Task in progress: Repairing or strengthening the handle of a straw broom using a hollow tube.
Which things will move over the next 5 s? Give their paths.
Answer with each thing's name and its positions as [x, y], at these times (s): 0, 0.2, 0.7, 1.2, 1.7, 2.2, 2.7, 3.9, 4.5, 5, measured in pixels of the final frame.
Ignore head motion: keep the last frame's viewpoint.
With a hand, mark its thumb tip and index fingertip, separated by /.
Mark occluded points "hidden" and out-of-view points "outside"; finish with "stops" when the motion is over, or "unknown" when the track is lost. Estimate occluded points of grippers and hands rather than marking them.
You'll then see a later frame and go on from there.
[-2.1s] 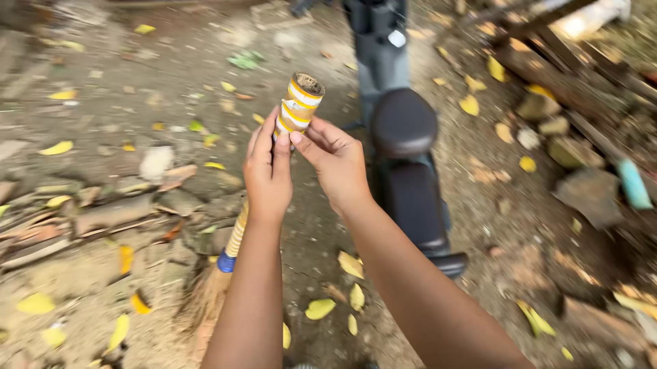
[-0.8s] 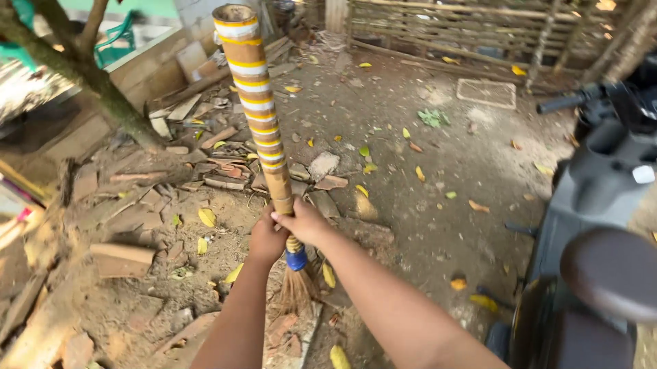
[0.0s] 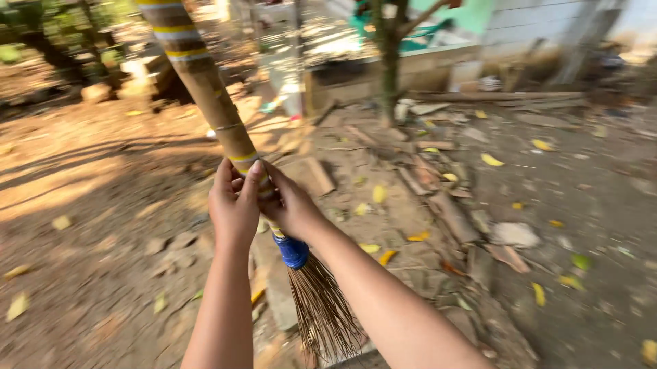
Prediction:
straw broom with striped bamboo handle: [257, 184] [166, 207] outside outside outside outside outside outside outside outside
left hand: [257, 165]/[245, 153] [161, 197]/[159, 184] outside outside outside outside outside outside outside outside
right hand: [259, 201]/[261, 160] [164, 224]/[172, 182] outside outside outside outside outside outside outside outside

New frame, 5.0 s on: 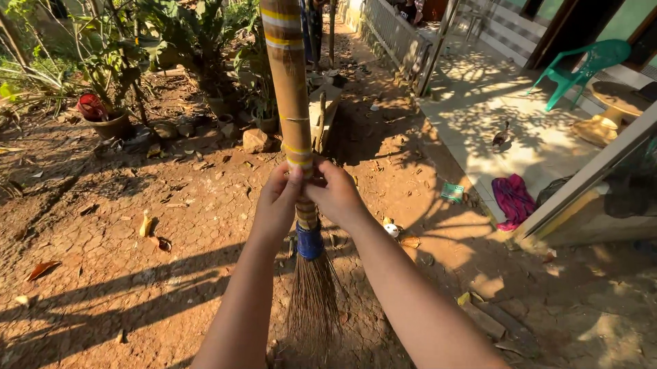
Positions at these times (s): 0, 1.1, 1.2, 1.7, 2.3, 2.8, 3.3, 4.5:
straw broom with striped bamboo handle: [302, 179] [296, 89] [303, 85] [336, 74] [364, 71] [393, 73] [408, 72] [424, 62]
left hand: [296, 171]/[305, 161] [295, 75]/[300, 76] [301, 73]/[305, 71] [335, 68]/[339, 67] [364, 65]/[369, 68] [392, 67]/[398, 69] [408, 67]/[412, 71] [424, 58]/[426, 60]
right hand: [301, 183]/[298, 163] [295, 84]/[295, 75] [301, 81]/[302, 74] [334, 76]/[338, 70] [362, 71]/[367, 66] [390, 74]/[395, 71] [407, 72]/[411, 70] [422, 63]/[424, 61]

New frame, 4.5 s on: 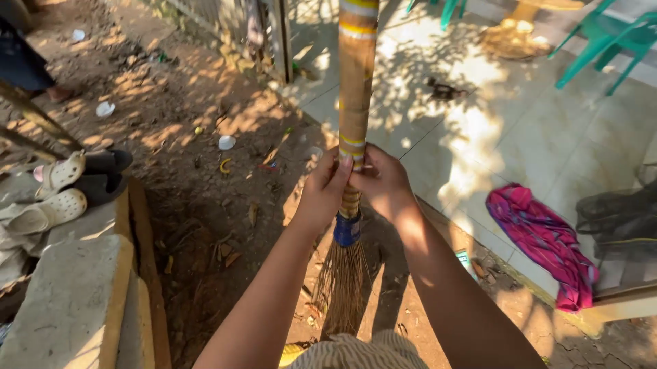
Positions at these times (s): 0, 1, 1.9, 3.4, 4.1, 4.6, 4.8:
straw broom with striped bamboo handle: [351, 167] [213, 42] [112, 4] outside outside outside outside
left hand: [348, 160]/[355, 151] [209, 37]/[210, 33] outside outside outside outside outside
right hand: [347, 172]/[345, 153] [215, 48]/[207, 38] [117, 8]/outside outside outside outside outside

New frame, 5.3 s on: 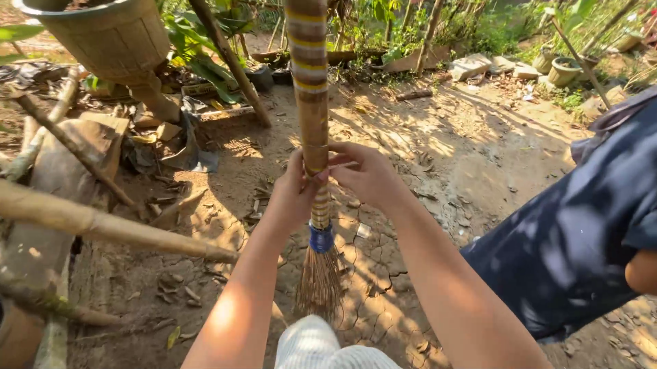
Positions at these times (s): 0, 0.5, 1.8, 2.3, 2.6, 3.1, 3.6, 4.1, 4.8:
straw broom with striped bamboo handle: [316, 166] [363, 62] outside outside outside outside outside outside outside
left hand: [325, 173]/[313, 152] [365, 86]/[360, 68] outside outside outside outside outside outside [438, 5]/[432, 3]
right hand: [330, 170]/[324, 145] [359, 59]/[364, 49] outside outside outside outside outside outside outside

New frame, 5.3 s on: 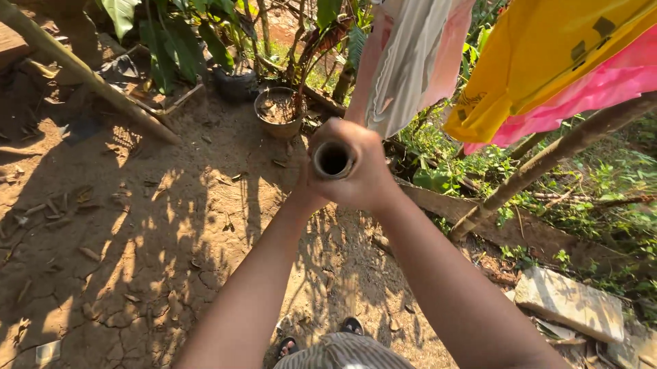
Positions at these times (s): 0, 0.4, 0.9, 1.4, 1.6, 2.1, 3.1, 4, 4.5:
straw broom with striped bamboo handle: [324, 169] [300, 168] [273, 141] [290, 153] [302, 147] [272, 174] [160, 158] [192, 54] [204, 56]
left hand: [349, 173]/[345, 161] [321, 177]/[311, 170] [308, 147]/[305, 136] [314, 150]/[301, 155] [326, 145]/[313, 147] [295, 175]/[285, 182] [189, 149]/[177, 135] [234, 70]/[221, 55] [230, 71]/[221, 67]
right hand: [310, 175]/[319, 151] [288, 176]/[296, 150] [242, 135]/[245, 105] [288, 121]/[292, 90] [319, 116]/[334, 90] [261, 150]/[269, 127] [116, 173]/[116, 138] [159, 44]/[172, 19] [187, 41]/[181, 5]

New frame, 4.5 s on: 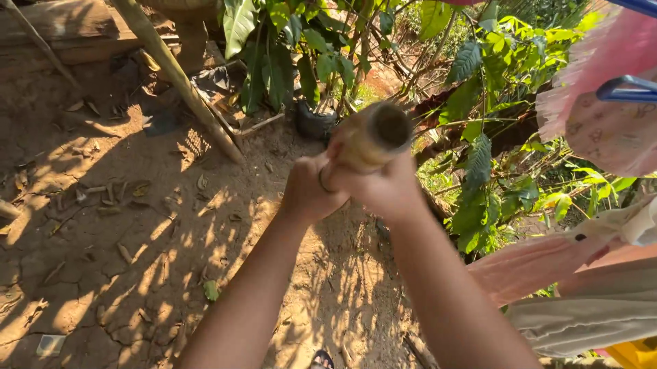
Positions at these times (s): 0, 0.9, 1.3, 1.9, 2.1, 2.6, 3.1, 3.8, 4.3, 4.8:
straw broom with striped bamboo handle: [337, 172] [271, 137] [213, 127] [186, 101] [200, 130] [197, 39] [219, 0] [236, 23] outside outside
left hand: [353, 180]/[343, 170] [304, 142]/[284, 148] [246, 147]/[244, 140] [235, 128]/[237, 116] [234, 148]/[230, 133] [235, 54]/[225, 40] [251, 21]/[238, 17] [262, 46]/[262, 41] outside [79, 32]/[72, 19]
right hand: [334, 173]/[346, 134] [256, 121]/[262, 81] [176, 142]/[166, 106] [141, 105]/[139, 73] [153, 114]/[151, 85] [175, 42]/[171, 13] outside [217, 19]/outside outside outside

